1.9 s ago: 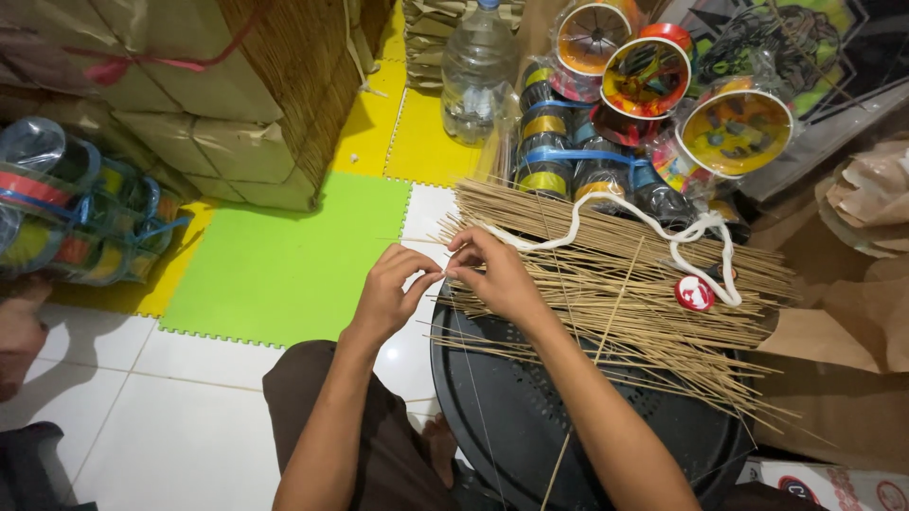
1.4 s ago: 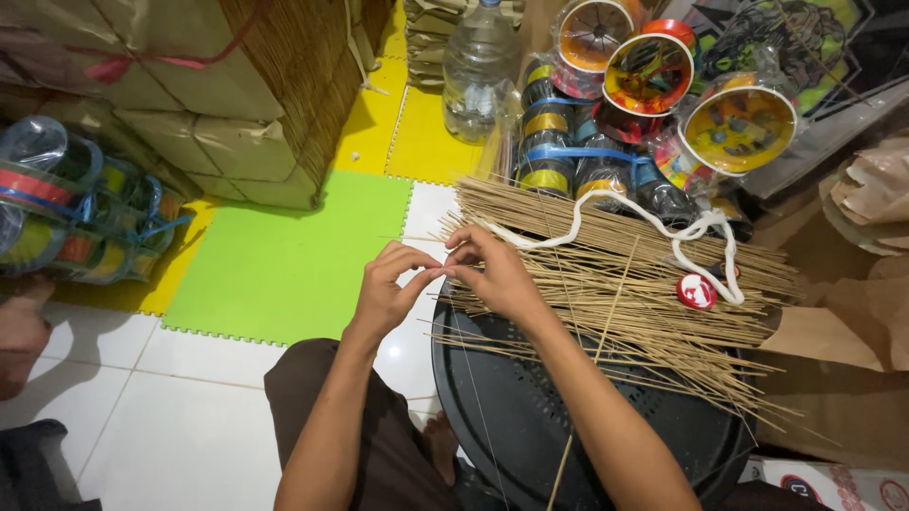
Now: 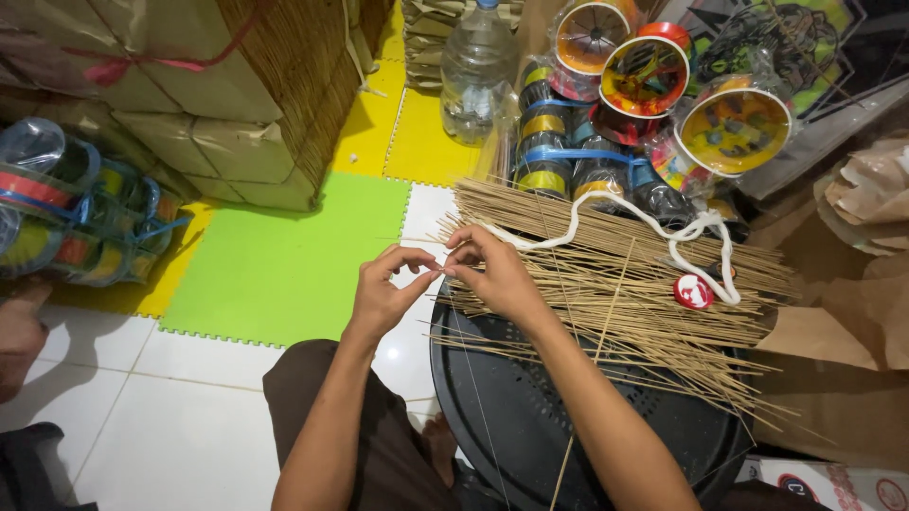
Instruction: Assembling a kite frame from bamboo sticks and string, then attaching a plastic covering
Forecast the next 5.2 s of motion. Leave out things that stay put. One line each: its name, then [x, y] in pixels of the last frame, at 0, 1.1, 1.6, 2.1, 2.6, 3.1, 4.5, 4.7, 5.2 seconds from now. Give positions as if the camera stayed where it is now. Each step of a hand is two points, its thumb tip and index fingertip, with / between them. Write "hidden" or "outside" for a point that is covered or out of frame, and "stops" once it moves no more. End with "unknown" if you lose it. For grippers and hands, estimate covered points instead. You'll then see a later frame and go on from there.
left hand: [438, 273]/[434, 259] [430, 267]/[422, 244] [440, 270]/[435, 259] [439, 271]/[432, 253] [438, 270]/[432, 256] [442, 268]/[439, 265] [439, 264]/[427, 245] [439, 268]/[433, 259] [434, 263]/[426, 264]

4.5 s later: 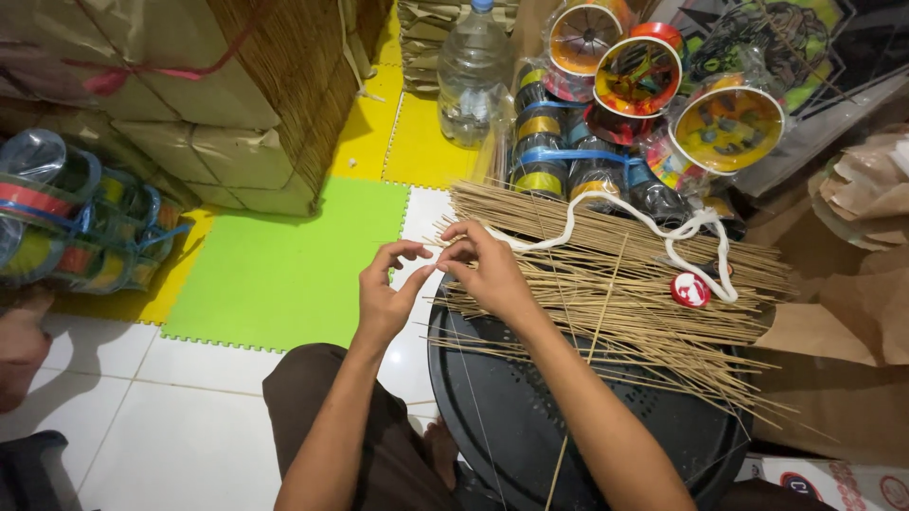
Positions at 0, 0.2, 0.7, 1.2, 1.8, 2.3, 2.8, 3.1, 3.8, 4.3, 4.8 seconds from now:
bamboo kite frame with string: [588, 362] [589, 362] [588, 363] [587, 363] [587, 363] [587, 365] [571, 374] [560, 384] [566, 380] [567, 379] [537, 383]
left hand: [435, 266]/[422, 248] [434, 270]/[428, 261] [429, 266]/[421, 266] [423, 262]/[421, 263] [427, 264]/[419, 263] [437, 269]/[434, 266] [427, 269]/[425, 265] [421, 262]/[425, 256] [472, 265]/[475, 258] [580, 336]/[572, 326] [597, 313]/[577, 315]
right hand: [441, 268]/[442, 237] [441, 271]/[442, 239] [439, 272]/[439, 239] [439, 271]/[440, 240] [440, 270]/[440, 237] [439, 271]/[438, 240] [507, 259]/[508, 229] [632, 262]/[634, 257] [634, 304]/[640, 276] [619, 308]/[620, 306] [638, 287]/[639, 286]

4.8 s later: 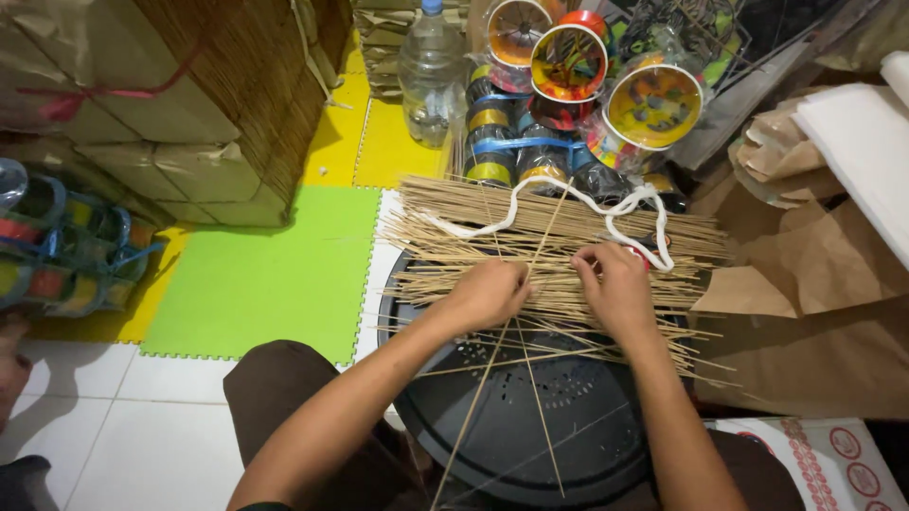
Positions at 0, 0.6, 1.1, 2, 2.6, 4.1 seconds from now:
bamboo kite frame with string: [491, 363] [491, 363] [513, 362] [514, 360] [520, 363] [537, 367]
left hand: [534, 288]/[518, 293] [524, 284]/[513, 291] [550, 294]/[538, 298] [554, 281]/[534, 295] [560, 288]/[541, 300] [578, 300]/[559, 312]
right hand: [575, 261]/[576, 260] [628, 322]/[624, 299] [664, 344]/[657, 337] [700, 377]/[687, 371] [712, 384]/[698, 366] [709, 376]/[698, 374]

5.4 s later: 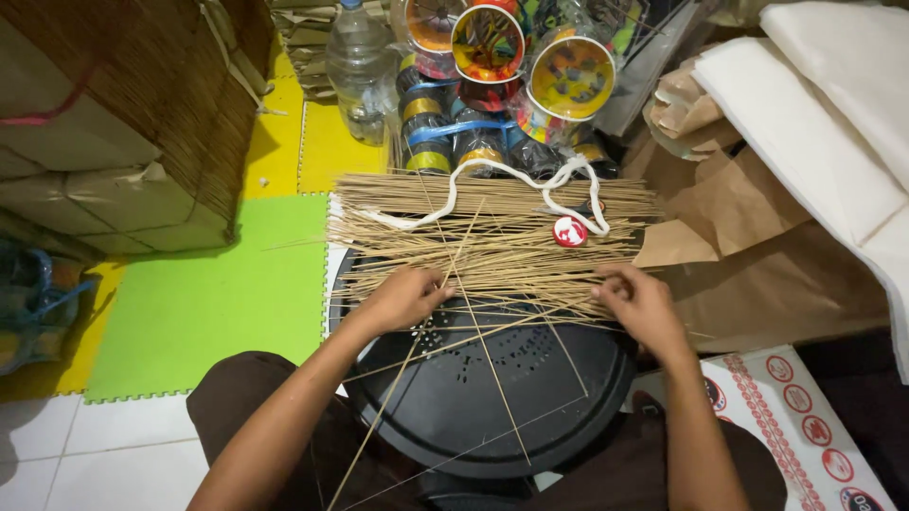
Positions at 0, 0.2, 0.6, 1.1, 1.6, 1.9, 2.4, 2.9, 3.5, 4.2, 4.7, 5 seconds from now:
bamboo kite frame with string: [406, 361] [410, 360] [420, 355] [475, 302] stops
red lid with white glue: [570, 231] [570, 231] [575, 231] [603, 263] [875, 285] outside outside outside outside outside outside outside
white translucent kite sheet: hidden hidden hidden hidden hidden hidden hidden hidden hidden outside outside [887, 92]
folded stack of white sheets: [827, 142] [827, 142] [827, 142] [827, 142] [827, 142] [827, 142] outside outside outside outside stops
left hand: [450, 295]/[440, 298] [451, 300]/[443, 302] [462, 299]/[452, 300] [509, 280]/[505, 261] [800, 223]/[799, 206] outside outside/[892, 202] [801, 155]/[827, 178] outside/[902, 271] outside [855, 213]/[828, 236] [814, 211]/[828, 240]
right hand: [596, 294]/[595, 272] [569, 247]/[603, 229] [563, 244]/[594, 220] [596, 279]/[624, 248] [834, 314]/outside outside outside outside outside outside outside outside

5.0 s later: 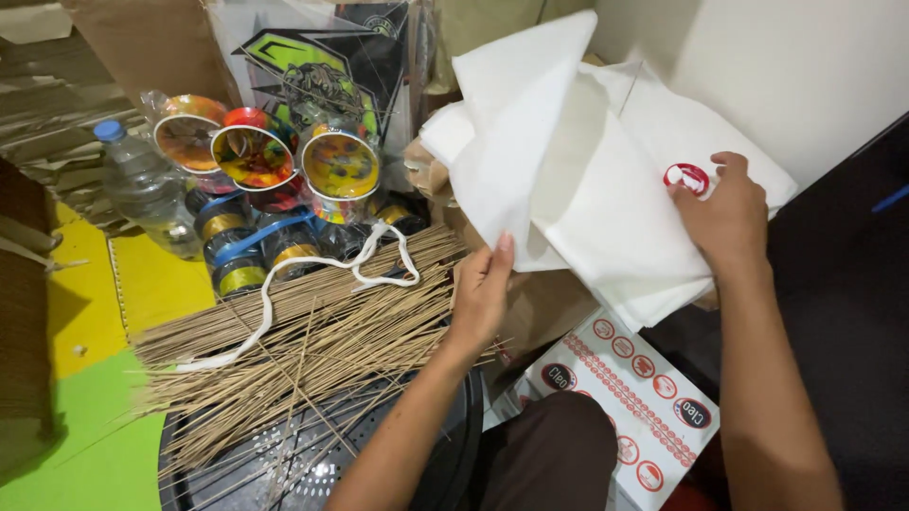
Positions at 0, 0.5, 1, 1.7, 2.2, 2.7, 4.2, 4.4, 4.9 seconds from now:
white translucent kite sheet: [511, 142] [483, 157] [447, 194] [365, 225] [393, 254] [384, 266] [323, 341] [305, 352] [251, 370]
white translucent kite sheet: hidden hidden hidden [372, 225] [396, 254] [387, 267] [331, 339] [324, 350] [290, 357]
left hand: [507, 240]/[534, 252] [505, 239]/[528, 260] [452, 270]/[487, 248] [291, 340]/[314, 308] [270, 338]/[296, 323] [258, 327]/[264, 314] [151, 463]/[180, 430] [141, 474]/[179, 435] [189, 468]/[62, 486]
right hand: [676, 188]/[716, 160] [557, 268]/[546, 246] [571, 253]/[560, 233] [544, 267]/[548, 234] [429, 386]/[415, 321] [390, 398]/[400, 353] [268, 452]/[261, 438] [262, 434]/[262, 427] [262, 364]/[270, 368]

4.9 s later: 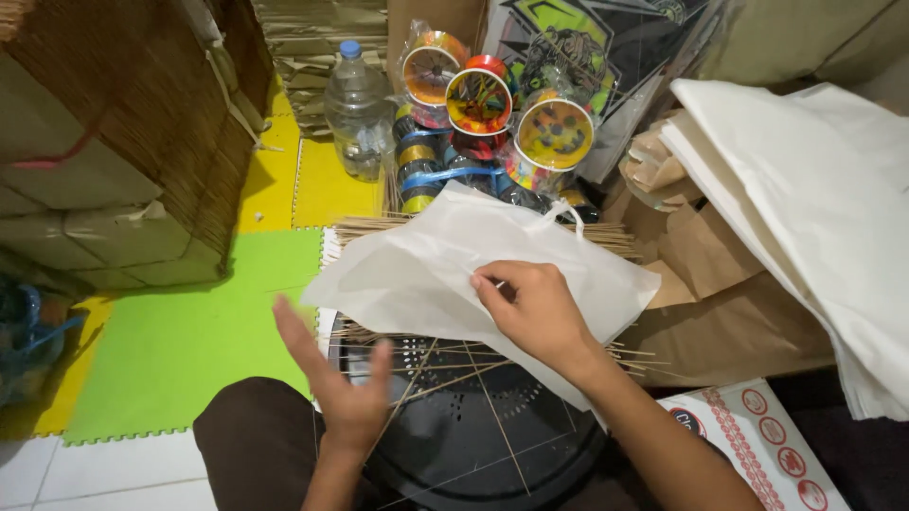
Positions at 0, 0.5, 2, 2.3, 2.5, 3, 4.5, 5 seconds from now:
white translucent kite sheet: [462, 281] [448, 301] [472, 288] stops
white translucent kite sheet: [497, 284] [518, 246] [893, 123] [849, 160] [846, 148] [817, 159] [759, 173] [767, 169]
left hand: [390, 338]/[312, 307] [459, 357]/[437, 328] [684, 187]/[669, 202] [712, 180]/[681, 115] [775, 245]/[782, 178] [731, 247]/[717, 192] outside outside
right hand: [475, 279]/[473, 287] [535, 223]/[528, 233] unknown

